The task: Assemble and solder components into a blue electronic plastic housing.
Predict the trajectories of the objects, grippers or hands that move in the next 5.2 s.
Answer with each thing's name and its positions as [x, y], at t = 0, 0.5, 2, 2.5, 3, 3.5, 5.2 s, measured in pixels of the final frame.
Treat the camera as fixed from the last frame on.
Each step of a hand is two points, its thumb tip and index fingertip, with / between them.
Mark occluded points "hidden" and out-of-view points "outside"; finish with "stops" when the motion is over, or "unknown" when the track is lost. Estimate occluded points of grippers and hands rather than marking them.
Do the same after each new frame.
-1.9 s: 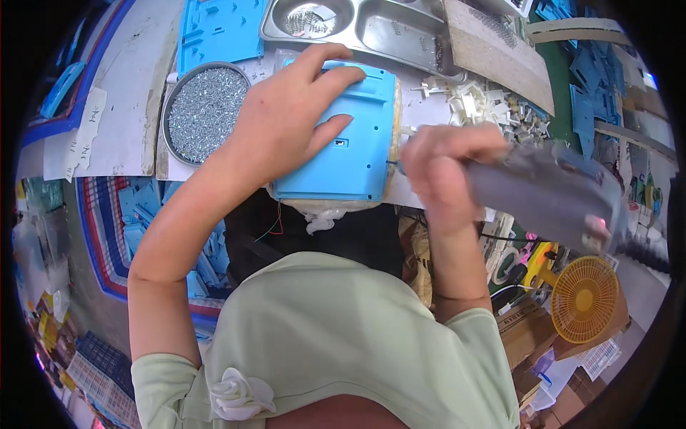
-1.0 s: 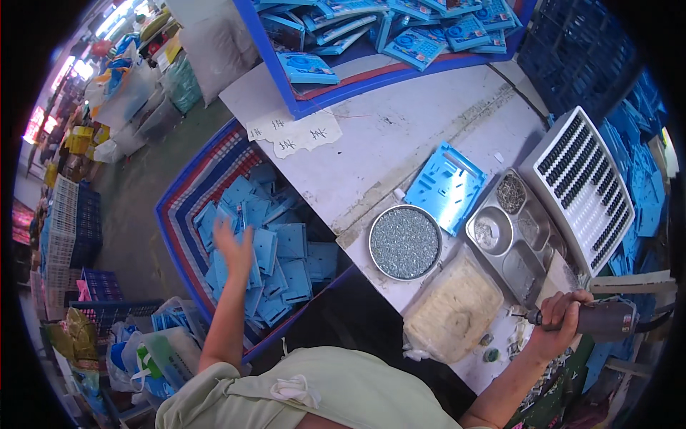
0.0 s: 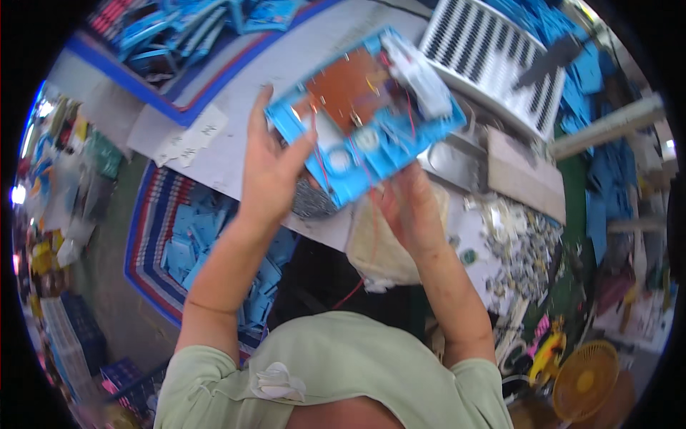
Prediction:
open blue housing with circuit board: [364, 116] [400, 226] [414, 207] [414, 207] [407, 214] stops
left hand: [310, 130]/[272, 90] [352, 269]/[351, 224] [397, 273]/[410, 263] [355, 277]/[354, 270] [361, 252]/[367, 243] [357, 259]/[364, 248] [430, 150]/[436, 147]
right hand: [415, 169]/[382, 141] [429, 221]/[441, 237] [416, 264]/[420, 233] [368, 252]/[376, 237] [520, 159]/[521, 154] [539, 116]/[540, 110] [493, 244]/[492, 241]

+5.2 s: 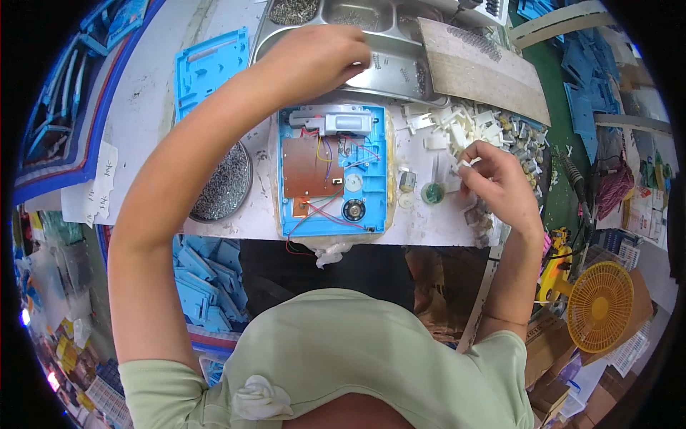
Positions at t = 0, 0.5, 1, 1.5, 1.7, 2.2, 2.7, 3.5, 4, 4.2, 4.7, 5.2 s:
white plastic slider piece: [463, 168] [442, 198] [379, 227] [412, 206] [388, 188] [368, 183] [368, 183] [367, 181] [364, 181] [364, 181] [368, 182] [372, 183]
small gray motor: hidden hidden hidden hidden hidden hidden hidden [487, 243] [487, 243] [487, 244] [398, 227] [448, 237]
tiny metal spring: hidden hidden [360, 222] [385, 202] [369, 186] hidden hidden hidden hidden hidden hidden hidden
left hand: [342, 73]/[350, 66] [360, 136]/[369, 131] [349, 219]/[360, 226] [370, 162]/[360, 157] [346, 168]/[343, 162] [344, 190]/[352, 181] [334, 200]/[344, 193] [334, 196]/[341, 191] [331, 198]/[339, 193] [332, 199]/[341, 193] [400, 238]/[403, 200] [448, 152]/[440, 135]
right hand: [464, 172]/[462, 166] [435, 215]/[452, 190] [393, 244]/[386, 223] [418, 220]/[421, 197] [402, 199]/[404, 180] [380, 193]/[382, 176] [466, 217]/[474, 202] [509, 313]/[527, 317] [515, 315]/[537, 308] [483, 267]/[493, 249] [397, 247]/[416, 225] [422, 260]/[426, 212]

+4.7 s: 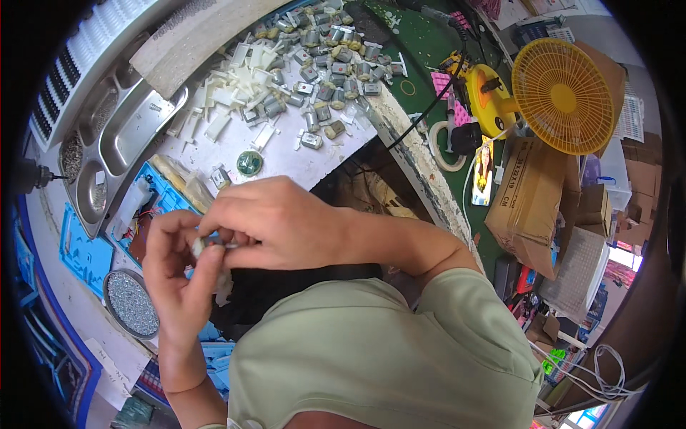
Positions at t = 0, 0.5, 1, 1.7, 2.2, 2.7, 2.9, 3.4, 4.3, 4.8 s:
small gray motor: [208, 246] [247, 212] [267, 181] [270, 138] [252, 156] [194, 173] [187, 185] [178, 173] [187, 211] [184, 248]
left hand: [223, 248]/[200, 217] [195, 141]/[182, 135] [169, 32]/[169, 24] [177, 13]/[168, 13] [160, 222]/[168, 211] [183, 221]/[181, 208] [188, 221]/[187, 207] [183, 210]/[193, 221] [191, 263]/[176, 242] [201, 265]/[176, 249]
right hand: [228, 257]/[216, 231] [267, 241]/[231, 201] [281, 211]/[256, 173] [289, 155]/[267, 127] [274, 151]/[248, 143] [208, 207]/[196, 146] [199, 210]/[185, 149] [192, 206]/[178, 145] [199, 214]/[180, 177] [202, 255]/[180, 226]

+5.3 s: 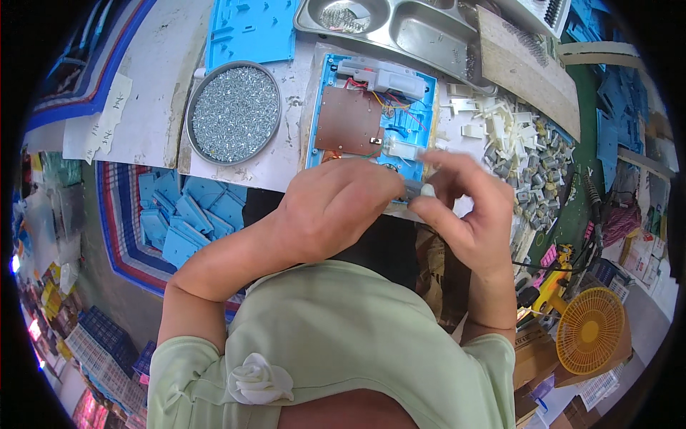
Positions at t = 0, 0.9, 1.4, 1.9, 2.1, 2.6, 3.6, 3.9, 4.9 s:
small gray motor: [414, 190] [397, 199] [478, 174] [412, 124] stops
left hand: [383, 193]/[389, 183] [375, 202]/[379, 191] [388, 126]/[410, 111] [346, 116]/[349, 104] [353, 127]/[361, 115] [367, 148]/[377, 134] [396, 147]/[403, 138] [380, 123]/[381, 100] [405, 121]/[414, 108]
right hand: [412, 206]/[424, 159] [406, 210]/[416, 197] [471, 184]/[488, 165] [416, 137]/[426, 118] [415, 136]/[423, 117] [415, 135]/[422, 115] [403, 119]/[389, 89] [402, 124]/[403, 89] [423, 125]/[464, 99]

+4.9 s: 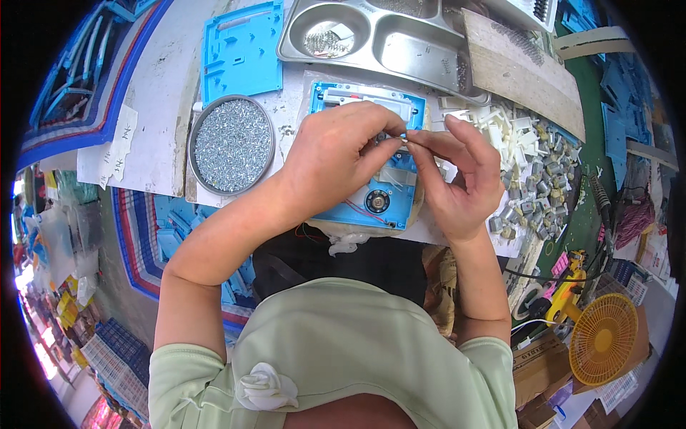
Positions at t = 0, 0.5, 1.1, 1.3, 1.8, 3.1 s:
black soldering iron: [600, 198] [600, 198] [605, 212] [605, 221] [485, 227] [470, 219]
left hand: [391, 142]/[399, 129] [383, 155]/[391, 145] [394, 152]/[398, 145] [392, 152]/[397, 145] [387, 153]/[395, 148] [385, 156]/[394, 149]
right hand: [410, 144]/[446, 114] [406, 163]/[432, 129] [607, 233]/[604, 230] [614, 244]/[609, 244] [471, 243]/[492, 221] [453, 233]/[472, 211]

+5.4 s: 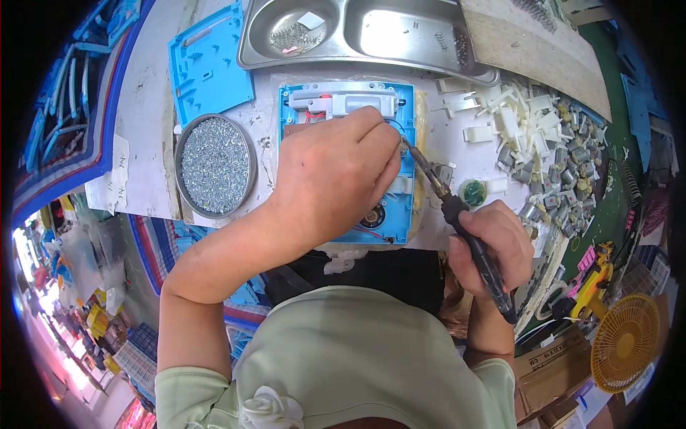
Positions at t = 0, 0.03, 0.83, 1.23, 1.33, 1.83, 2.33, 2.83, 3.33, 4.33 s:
black soldering iron: [464, 227] [464, 227] [477, 227] [483, 227] [492, 222] [422, 117] [432, 109] [451, 143] [407, 112] [439, 137]
left hand: [384, 150]/[387, 142] [384, 150]/[388, 142] [385, 150]/[387, 143] [371, 158]/[383, 135] [343, 163]/[353, 138] [358, 151]/[368, 133] [356, 131]/[361, 123] [346, 139]/[350, 130] [353, 141]/[359, 131] [347, 138]/[343, 129]
right hand: [449, 231]/[465, 212] [451, 231]/[466, 212] [461, 231]/[479, 211] [469, 232]/[489, 211] [470, 228]/[495, 202] [390, 128]/[396, 76] [395, 135]/[427, 74] [411, 165]/[438, 112] [373, 134]/[379, 75] [402, 145]/[421, 102]

